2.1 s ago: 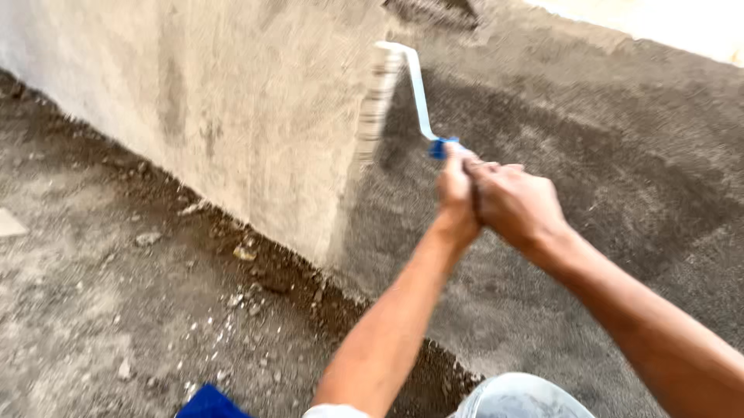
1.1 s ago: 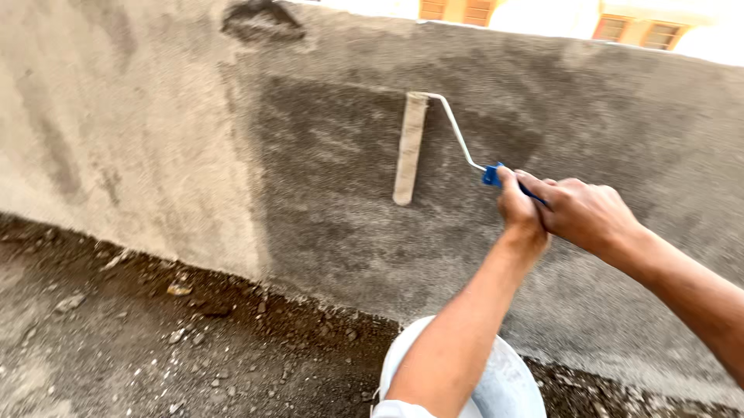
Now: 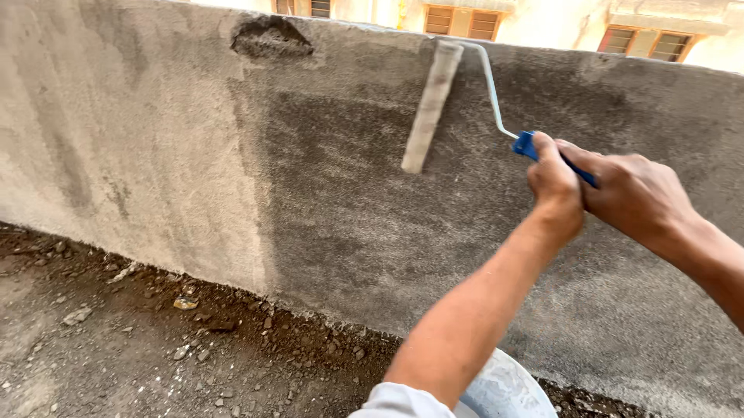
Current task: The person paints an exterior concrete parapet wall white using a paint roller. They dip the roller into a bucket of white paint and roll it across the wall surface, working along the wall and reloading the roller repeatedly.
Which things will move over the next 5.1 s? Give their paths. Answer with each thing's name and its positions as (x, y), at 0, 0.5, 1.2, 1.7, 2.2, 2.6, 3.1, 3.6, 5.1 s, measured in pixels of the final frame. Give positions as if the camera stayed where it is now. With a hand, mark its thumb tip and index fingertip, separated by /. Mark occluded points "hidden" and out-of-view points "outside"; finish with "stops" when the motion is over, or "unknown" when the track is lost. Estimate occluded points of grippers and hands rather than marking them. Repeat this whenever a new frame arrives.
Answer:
paint roller with blue handle: (496, 114) (340, 95) (684, 198) (703, 286) (658, 164) (609, 252) (558, 323) (546, 177) (543, 233)
left hand: (534, 134)/(572, 146) (366, 110)/(387, 122) (736, 232)/outside (739, 335)/outside (654, 214)/(630, 253) (610, 296)/(594, 328) (564, 363)/(556, 397) (543, 218)/(531, 252) (544, 281)/(535, 308)
right hand: (572, 181)/(559, 146) (402, 135)/(388, 119) outside (743, 401)/outside (632, 256)/(630, 233) (593, 333)/(585, 317) (556, 408)/(562, 373) (531, 255)/(537, 226) (523, 320)/(544, 288)

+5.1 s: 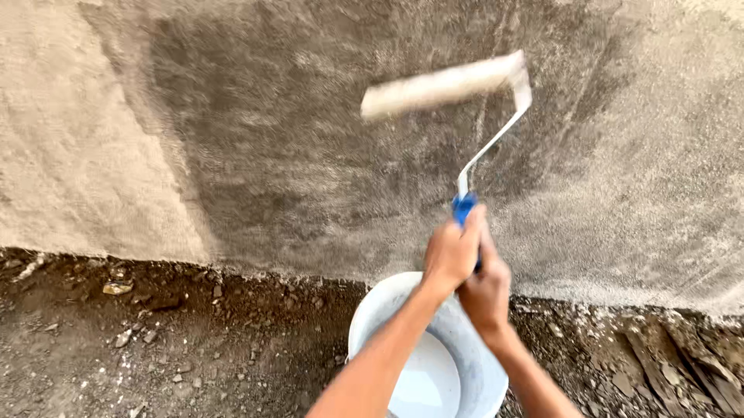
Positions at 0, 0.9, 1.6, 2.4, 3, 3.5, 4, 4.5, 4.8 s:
paint roller with blue handle: (474, 160) (472, 274) (443, 270) (400, 279) (416, 254) (442, 243) (452, 217) (433, 185) (354, 153)
left hand: (477, 209)/(472, 236) (474, 297)/(466, 315) (429, 303)/(435, 316) (400, 343)/(397, 347) (423, 333)/(422, 334) (461, 334)/(455, 335) (492, 287)/(483, 291) (467, 233)/(465, 247) (386, 185)/(400, 201)
right hand: (459, 250)/(477, 216) (469, 334)/(463, 317) (422, 320)/(418, 312) (388, 359)/(420, 328) (400, 373)/(426, 316) (440, 342)/(463, 285) (475, 275)/(487, 233) (443, 241)/(452, 211) (386, 215)/(392, 187)

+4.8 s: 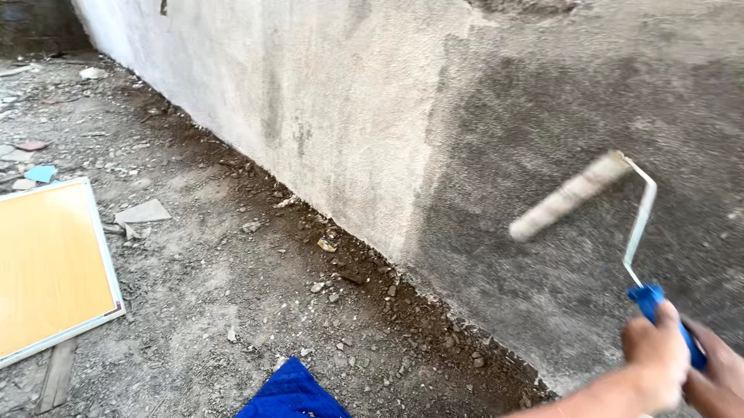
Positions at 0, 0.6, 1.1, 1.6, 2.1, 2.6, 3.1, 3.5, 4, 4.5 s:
paint roller with blue handle: (632, 246) (514, 168) (703, 326) outside outside outside outside (690, 342) (601, 285) (590, 282)
left hand: (667, 303)/(673, 329) (543, 203)/(557, 225) outside outside outside outside outside outside/(663, 415) (602, 375)/(599, 340) (589, 359)/(597, 344)
right hand: (651, 338)/(670, 308) (560, 236)/(564, 228) outside outside outside outside outside outside (582, 390)/(616, 352) (564, 405)/(613, 357)

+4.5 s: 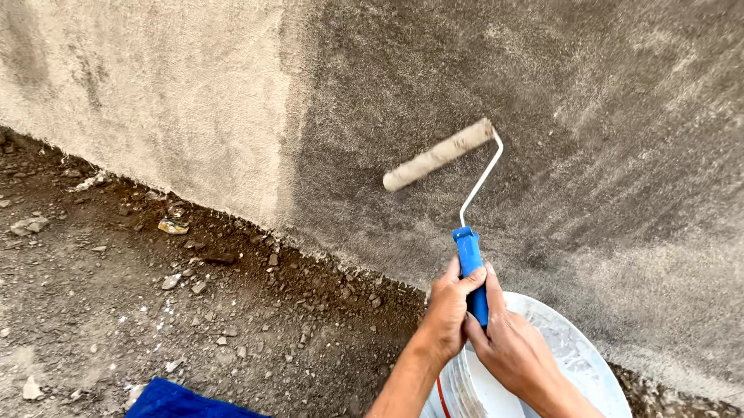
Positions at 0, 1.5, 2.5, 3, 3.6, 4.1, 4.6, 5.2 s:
paint roller with blue handle: (470, 199) (442, 223) (457, 236) (533, 243) (560, 258) outside (599, 225) (580, 277)
left hand: (480, 269)/(482, 253) (467, 257)/(478, 279) (480, 274)/(486, 293) (540, 324)/(512, 328) (565, 336)/(528, 330) (693, 170)/(642, 155) (562, 278)/(537, 268) (554, 328)/(529, 323)
right hand: (466, 317)/(495, 261) (473, 316)/(473, 268) (481, 335)/(488, 286) (490, 382)/(537, 333) (498, 385)/(537, 340) (667, 213)/(667, 202) (554, 323)/(552, 316) (562, 382)/(559, 366)

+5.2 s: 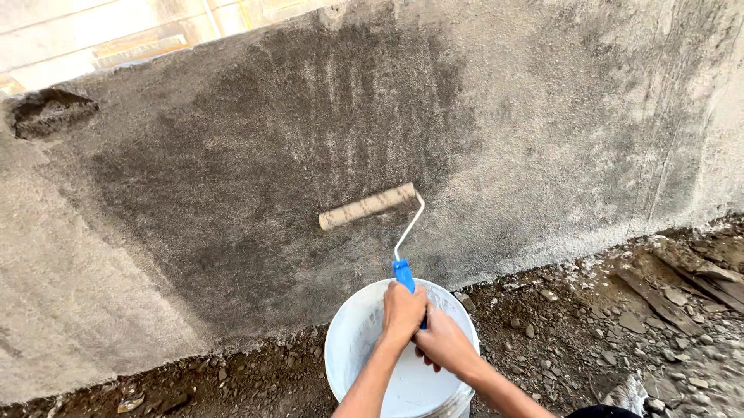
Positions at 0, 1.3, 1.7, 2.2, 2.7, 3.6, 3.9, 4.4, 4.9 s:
paint roller with blue handle: (401, 240) (426, 204) (437, 226) (438, 234) (445, 254) (436, 230) (436, 229) (440, 228) (438, 219)
left hand: (419, 285)/(407, 292) (442, 252)/(429, 265) (455, 265)/(447, 289) (457, 273)/(445, 289) (461, 288)/(450, 304) (455, 267)/(440, 285) (457, 284)/(450, 292) (388, 361)/(376, 335) (354, 353)/(347, 341)
right hand: (411, 329)/(413, 317) (437, 299)/(442, 271) (443, 309)/(455, 280) (453, 312)/(462, 289) (456, 321)/(464, 306) (440, 312)/(457, 281) (450, 307)/(460, 273) (447, 297)/(462, 265) (448, 286)/(466, 256)

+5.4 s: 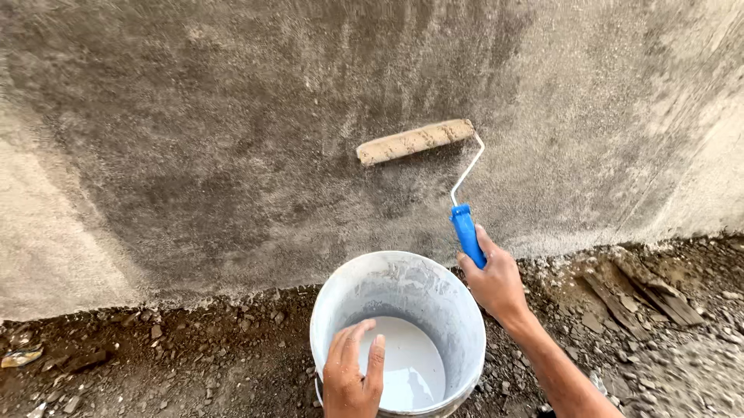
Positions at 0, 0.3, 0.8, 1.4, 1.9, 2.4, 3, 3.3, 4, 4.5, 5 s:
paint roller with blue handle: (458, 182) (458, 181) (429, 69) (476, 181) (415, 125) (418, 127) (499, 159) (377, 152) (508, 165) (493, 162) (340, 170)
left hand: (378, 340)/(369, 325) (387, 343)/(374, 325) (388, 343)/(372, 325) (410, 343)/(391, 322) (437, 273)/(414, 250) (357, 250)/(332, 257) (359, 248)/(350, 269) (358, 249)/(346, 269) stops
right hand: (461, 255)/(482, 223) (460, 255)/(481, 221) (443, 167)/(464, 121) (499, 252)/(509, 215) (452, 198)/(456, 156) (465, 197)/(461, 156) (551, 219)/(542, 182) (441, 191)/(424, 165) (568, 212)/(549, 181) (548, 216)/(538, 181) (405, 204)/(387, 179)

